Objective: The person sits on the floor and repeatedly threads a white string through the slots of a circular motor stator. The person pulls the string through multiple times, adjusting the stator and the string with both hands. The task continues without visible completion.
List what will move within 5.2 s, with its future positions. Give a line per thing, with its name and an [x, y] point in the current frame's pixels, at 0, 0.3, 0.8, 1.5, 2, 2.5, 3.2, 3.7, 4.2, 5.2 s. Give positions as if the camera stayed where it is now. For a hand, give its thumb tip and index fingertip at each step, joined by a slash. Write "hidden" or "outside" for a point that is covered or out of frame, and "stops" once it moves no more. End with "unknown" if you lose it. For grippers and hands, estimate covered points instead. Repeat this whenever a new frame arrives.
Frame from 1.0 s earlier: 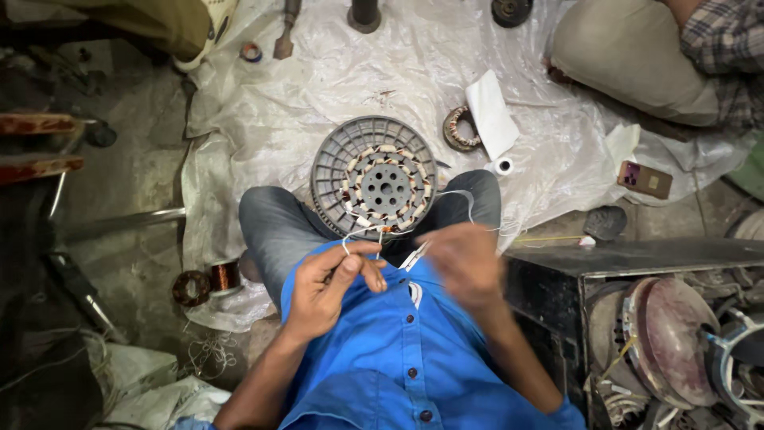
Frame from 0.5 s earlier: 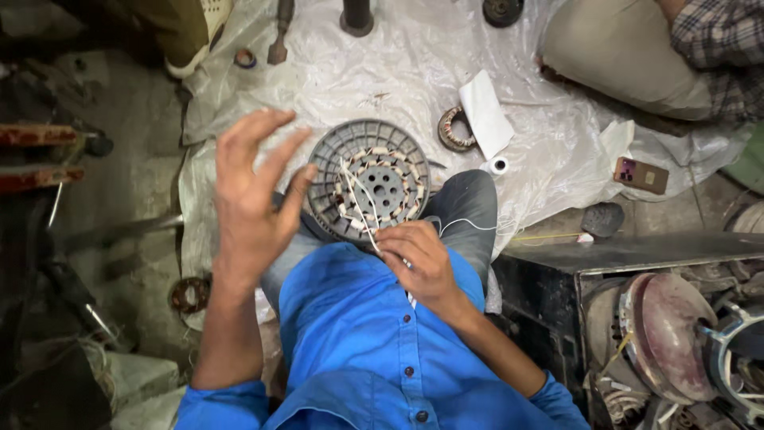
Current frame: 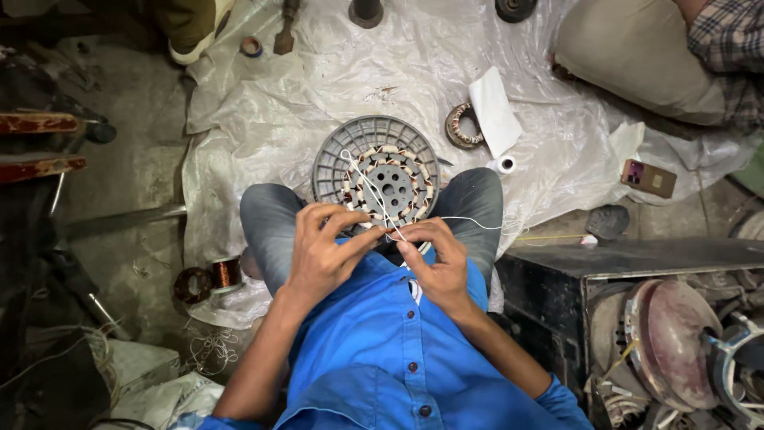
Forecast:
white string: [389, 222] [386, 226] [383, 237] [379, 241] [368, 216] [369, 218] [379, 219] [392, 250] [410, 268] [382, 253]
circular motor stator: [388, 189] [384, 191] [383, 192] [381, 192] [379, 190] [378, 191] [377, 189] stops
right hand: [399, 244]/[402, 239] [396, 247]/[401, 243] [399, 261]/[402, 255] [389, 263]/[392, 256] [378, 219]/[382, 212] [379, 217]/[382, 208] [416, 221]/[424, 223] [407, 292]/[399, 279] [497, 233]/[514, 211] [381, 280]/[374, 264]

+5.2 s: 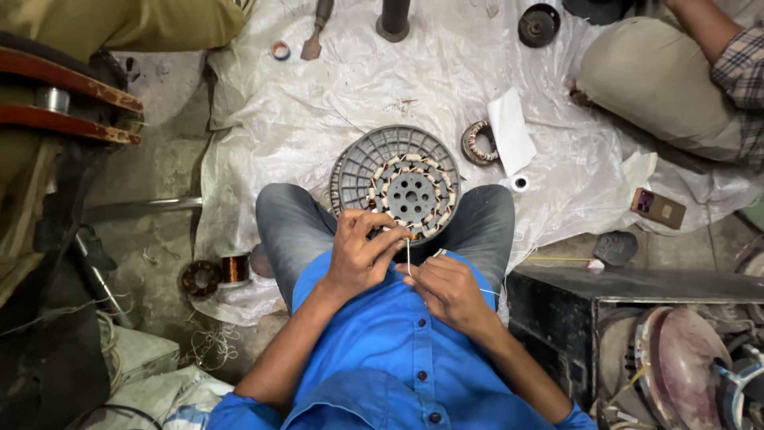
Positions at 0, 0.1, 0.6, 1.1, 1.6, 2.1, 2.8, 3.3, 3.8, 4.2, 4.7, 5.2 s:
white string: [408, 257] [410, 258] [409, 260] [403, 259] [426, 286] [434, 260] [399, 266] [394, 248] [412, 250] [346, 239] [390, 266] [400, 270]
left hand: [401, 244]/[406, 233] [401, 244]/[406, 234] [399, 243]/[402, 231] [394, 243]/[401, 231] [413, 294]/[416, 282] [425, 301]/[422, 257] [355, 294]/[342, 260] [293, 244]/[306, 247] [399, 292]/[401, 266] [202, 215]/[192, 208] [364, 261]/[364, 266] [392, 273]/[387, 247]
right hand: [404, 283]/[400, 266] [406, 284]/[400, 266] [406, 284]/[399, 262] [401, 287]/[393, 269] [453, 291]/[451, 291] [459, 277]/[461, 275] [465, 266]/[466, 263] [468, 251]/[474, 244] [409, 291]/[413, 278] [459, 259]/[462, 250] [424, 277]/[428, 266] [419, 284]/[422, 274]

